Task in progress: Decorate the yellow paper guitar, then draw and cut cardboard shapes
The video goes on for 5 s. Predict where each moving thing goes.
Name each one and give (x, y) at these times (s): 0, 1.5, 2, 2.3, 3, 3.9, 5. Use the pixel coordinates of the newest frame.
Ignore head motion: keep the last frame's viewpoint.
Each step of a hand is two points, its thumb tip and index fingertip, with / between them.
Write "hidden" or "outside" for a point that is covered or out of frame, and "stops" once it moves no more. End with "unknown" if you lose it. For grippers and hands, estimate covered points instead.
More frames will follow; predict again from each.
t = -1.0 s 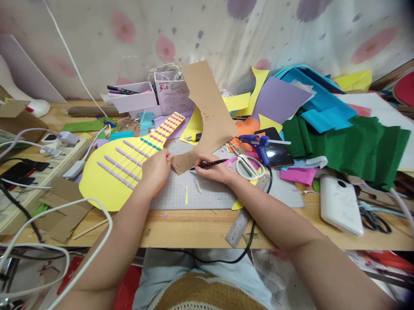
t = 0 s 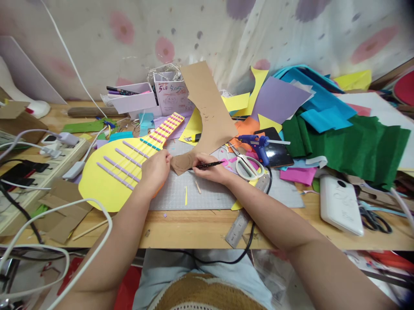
black pen: (207, 164) (212, 154) (198, 165) (198, 164) (198, 164) (197, 166) (199, 163)
right hand: (195, 168)/(196, 170) (196, 154)/(198, 155) (185, 165)/(183, 164) (185, 164)/(183, 163) (185, 164)/(183, 162) (185, 168)/(183, 167) (185, 163)/(183, 162)

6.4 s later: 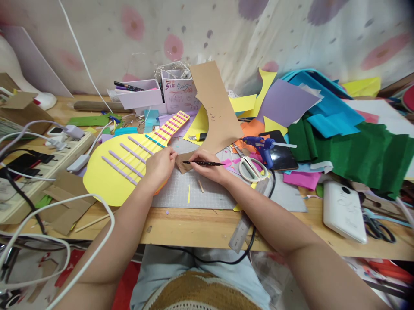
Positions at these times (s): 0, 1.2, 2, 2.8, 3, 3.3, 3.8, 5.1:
black pen: (204, 163) (206, 163) (209, 162) (223, 149) (222, 150) (197, 163) (192, 161) (198, 159)
left hand: (175, 154)/(174, 160) (175, 155)/(174, 159) (175, 155)/(174, 159) (178, 148)/(172, 135) (188, 156)/(182, 135) (186, 163)/(183, 143) (181, 163)/(178, 145) unknown
right hand: (192, 163)/(191, 164) (195, 165)/(194, 166) (198, 166)/(198, 167) (213, 145)/(213, 149) (210, 147)/(211, 150) (205, 156)/(203, 158) (204, 159)/(203, 160) (205, 161)/(207, 157)

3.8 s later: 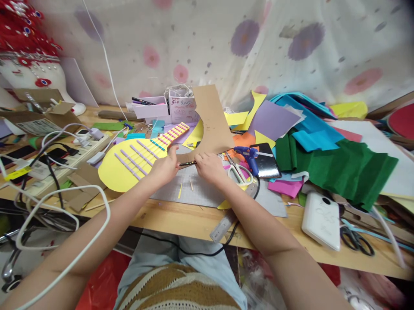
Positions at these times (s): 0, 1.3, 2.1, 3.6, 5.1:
black pen: (187, 164) (195, 157) (168, 144) stops
large brown cardboard sheet: (213, 123) (213, 123) (213, 123) (184, 111) (172, 117)
white-handled scissors: (237, 171) (237, 171) hidden (232, 167) (216, 168)
right hand: (196, 162)/(196, 163) (196, 163)/(199, 161) (192, 146)/(186, 143) (230, 172)/(232, 174) (211, 177)/(214, 176)

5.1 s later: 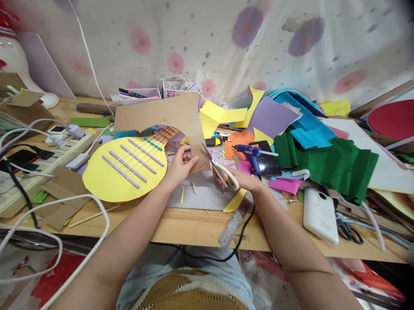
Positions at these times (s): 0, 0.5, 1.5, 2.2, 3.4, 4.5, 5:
large brown cardboard sheet: (168, 113) (168, 121) (171, 121) (178, 120) (180, 123) stops
right hand: (219, 180)/(219, 178) (216, 179)/(217, 177) (217, 173)/(219, 174) (224, 177)/(220, 174) (225, 176)/(225, 177) (218, 174)/(219, 174) (221, 170)/(223, 172)

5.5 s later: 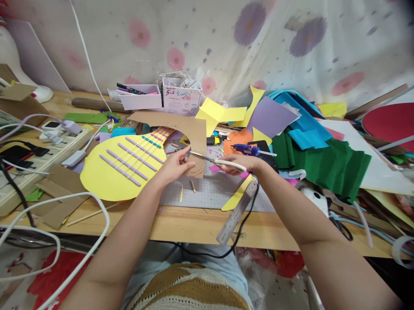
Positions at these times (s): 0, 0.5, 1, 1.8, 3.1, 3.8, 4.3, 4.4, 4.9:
white-handled scissors: (220, 162) (221, 161) (221, 163) (230, 159) (224, 156) (221, 165) stops
small cardboard piece with drawn outline: hidden hidden (190, 168) (192, 166) (205, 159) (200, 157) stops
left hand: (195, 163)/(192, 145) (193, 163)/(192, 145) (190, 163)/(191, 148) (193, 163)/(191, 142) (205, 161)/(197, 157) (200, 158)/(195, 154) stops
right hand: (220, 169)/(224, 169) (219, 167)/(226, 167) (220, 170)/(227, 171) (237, 168)/(231, 172) (207, 167)/(215, 163) (218, 172)/(218, 179) (213, 173)/(216, 176) (213, 173)/(216, 177) (217, 173)/(221, 176)

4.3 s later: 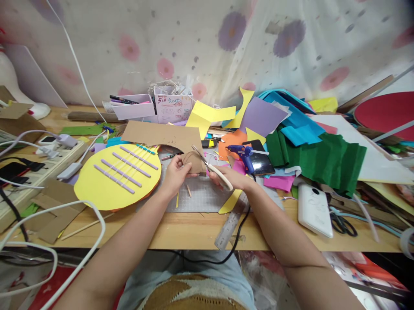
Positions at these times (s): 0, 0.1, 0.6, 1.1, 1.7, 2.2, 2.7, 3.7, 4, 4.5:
right hand: (206, 176)/(211, 179) (206, 176)/(211, 179) (210, 176)/(216, 178) (213, 175)/(219, 178) (215, 175)/(221, 178) (218, 175)/(226, 178) (216, 178)/(223, 181) (211, 176)/(216, 179) stops

